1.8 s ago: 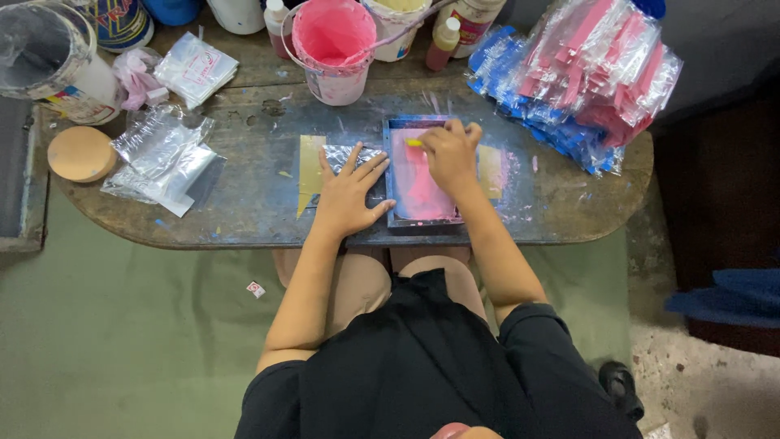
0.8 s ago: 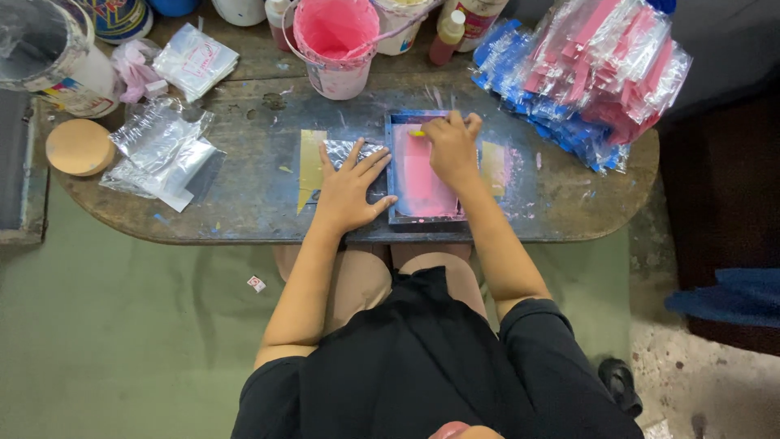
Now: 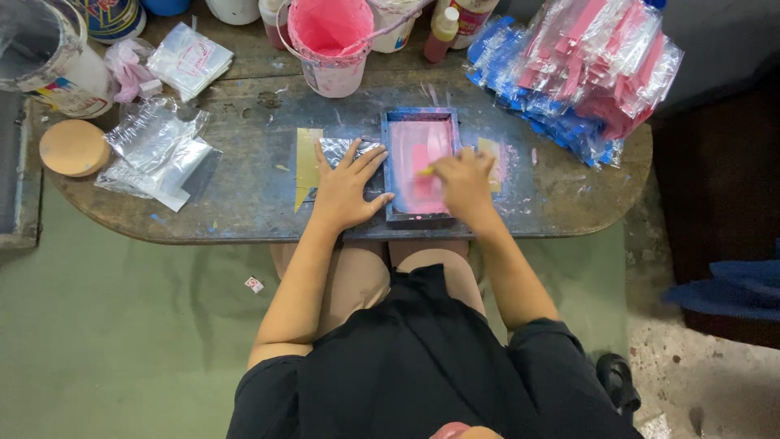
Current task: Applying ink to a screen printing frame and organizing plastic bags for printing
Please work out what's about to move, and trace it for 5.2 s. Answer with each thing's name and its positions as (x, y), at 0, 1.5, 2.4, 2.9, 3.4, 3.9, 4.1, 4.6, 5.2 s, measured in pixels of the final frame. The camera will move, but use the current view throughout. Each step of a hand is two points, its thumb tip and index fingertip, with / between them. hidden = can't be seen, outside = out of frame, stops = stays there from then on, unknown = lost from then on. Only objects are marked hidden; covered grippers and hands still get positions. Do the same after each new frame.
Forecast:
yellow squeegee: (425, 174) (423, 136) (420, 118) stops
blue screen printing frame: (420, 165) (420, 165) (424, 167) (427, 169) (424, 168) (424, 167) (424, 167) (424, 167) (378, 163)
left hand: (391, 196)/(386, 154) (392, 198)/(387, 156) (379, 181)/(374, 166) (400, 193)/(378, 200) (396, 188)/(379, 201) (393, 188)/(379, 195) (392, 188)/(379, 194) (390, 189)/(378, 195) (345, 188)/(335, 196)
right hand: (443, 169)/(434, 173) (431, 136)/(431, 128) (499, 147)/(488, 143) (474, 179)/(474, 175) (473, 181)/(473, 179) (473, 180)/(474, 178) (474, 179)/(474, 179) (474, 178)/(474, 179) (472, 181)/(477, 170)

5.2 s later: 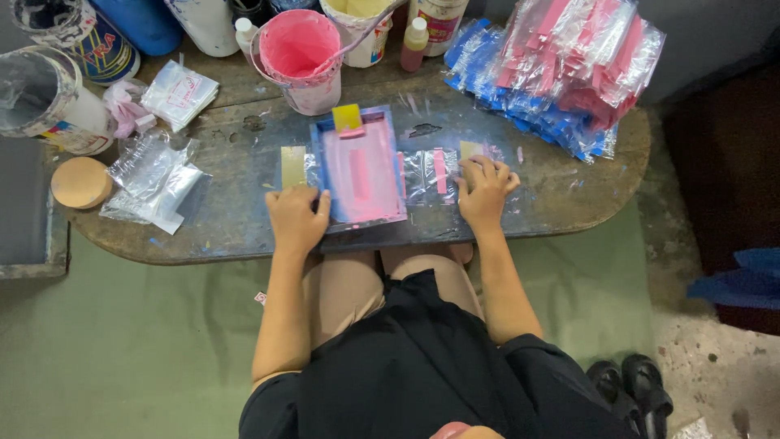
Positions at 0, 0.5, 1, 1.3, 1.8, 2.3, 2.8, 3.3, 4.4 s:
yellow squeegee: (349, 119) (349, 119) (349, 119) (349, 119) (349, 119) (350, 128) (351, 166) (353, 167) (350, 146)
left hand: (327, 195)/(319, 204) (323, 196)/(314, 207) (329, 196)/(318, 206) (329, 195)/(319, 205) (333, 194)/(318, 210) (328, 191)/(313, 156) (327, 188)/(311, 155) (325, 186)/(309, 157) (337, 197)/(319, 199)
right hand: (457, 179)/(460, 167) (459, 177)/(461, 168) (460, 178)/(461, 168) (460, 176)/(462, 168) (453, 169)/(451, 163) (365, 124)/(358, 108) (363, 168)/(364, 165) (371, 165)/(371, 166) (370, 150)/(369, 145)

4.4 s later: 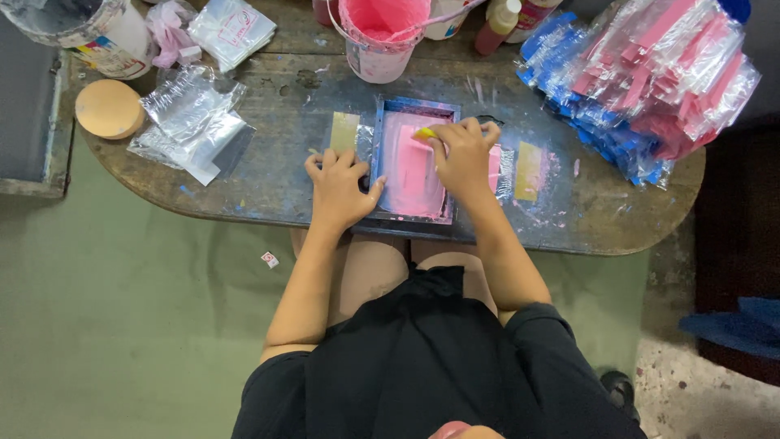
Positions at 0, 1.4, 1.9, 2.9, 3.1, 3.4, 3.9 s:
yellow squeegee: (425, 135) (390, 140) stops
blue screen printing frame: (416, 161) (416, 166) (417, 163) (413, 160) (411, 159) (402, 151) (344, 147)
left hand: (384, 182)/(364, 180) (379, 176)/(364, 184) (379, 176)/(364, 185) (373, 170)/(355, 189) (372, 172)/(353, 192) (364, 171)/(346, 189) (308, 170)/(291, 188)
right hand: (429, 139)/(428, 134) (467, 160)/(463, 155) (509, 184)/(510, 178) (508, 185)/(509, 183) (508, 186)/(509, 183) (510, 185)/(511, 182) (527, 181)/(528, 175)

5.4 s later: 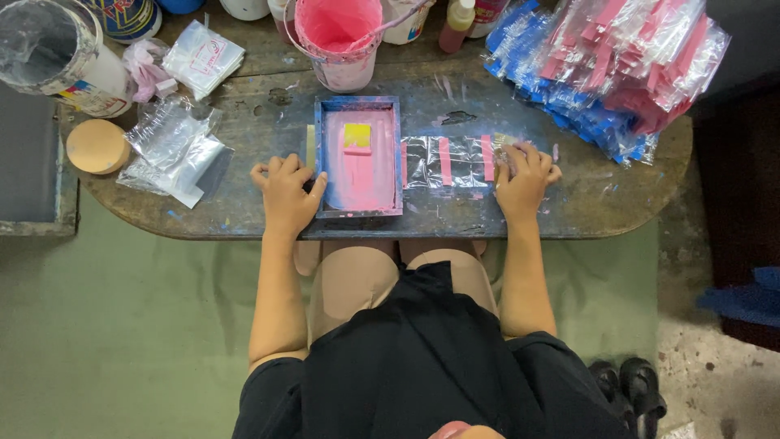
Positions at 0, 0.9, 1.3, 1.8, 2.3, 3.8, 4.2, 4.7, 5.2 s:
yellow squeegee: (357, 138) (357, 138) (357, 138) (357, 138) (329, 133) (321, 151) (330, 154) (340, 156) (341, 147)
right hand: (499, 163)/(504, 151) (499, 161)/(504, 150) (515, 155)/(515, 145) (380, 134)/(376, 123) (375, 126)/(364, 114) (373, 151)/(348, 154) (366, 154)/(363, 149) (373, 156)/(375, 154) (365, 144)/(365, 143)

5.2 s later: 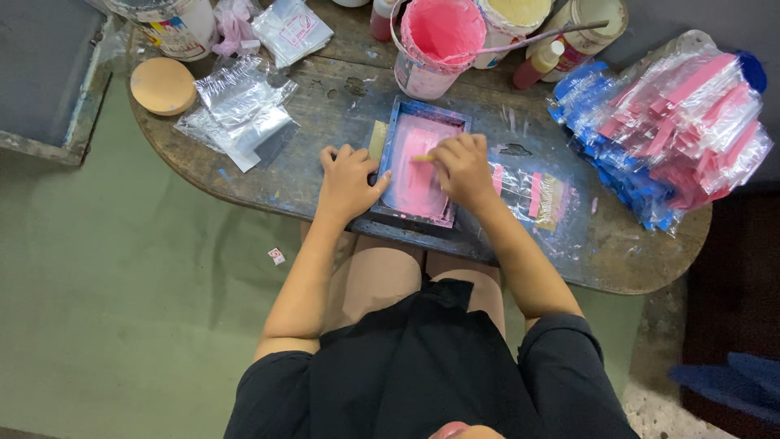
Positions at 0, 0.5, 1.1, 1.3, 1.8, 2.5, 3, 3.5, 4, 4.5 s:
yellow squeegee: (423, 159) (417, 135) (429, 148) (433, 124) (416, 208) (433, 112) (441, 118) stops
right hand: (431, 159)/(432, 158) (423, 137)/(418, 137) (440, 150)/(434, 149) (440, 131)/(434, 124) (426, 209)/(417, 207) (438, 110)/(449, 95) (502, 132)/(505, 121) (554, 209)/(558, 206) (540, 208)/(555, 197) (540, 208)/(555, 196)

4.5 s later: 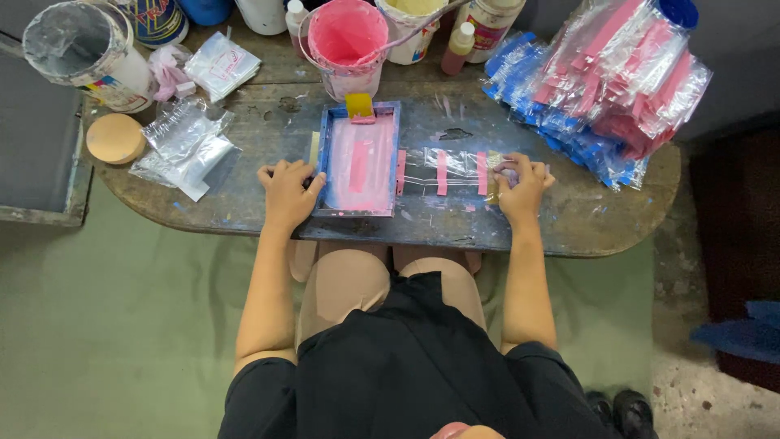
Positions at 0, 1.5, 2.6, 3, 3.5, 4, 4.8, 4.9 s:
blue screen printing frame: (358, 160) (286, 152) (290, 147) stops
clear plastic bag strip: (425, 172) (425, 172) (425, 172) (434, 173) (572, 122) (685, 52) (653, 59) (653, 59)
left hand: (323, 177)/(311, 187) (248, 165)/(229, 166) (347, 191)/(342, 190) (368, 181)/(364, 178) (516, 101)/(506, 112) unknown
right hand: (494, 177)/(503, 162) (521, 167)/(521, 156) (533, 167)/(524, 159) (404, 210)/(390, 184) (564, 149)/(580, 123) (744, 79)/outside (672, 165)/(678, 149) (670, 171)/(678, 154)

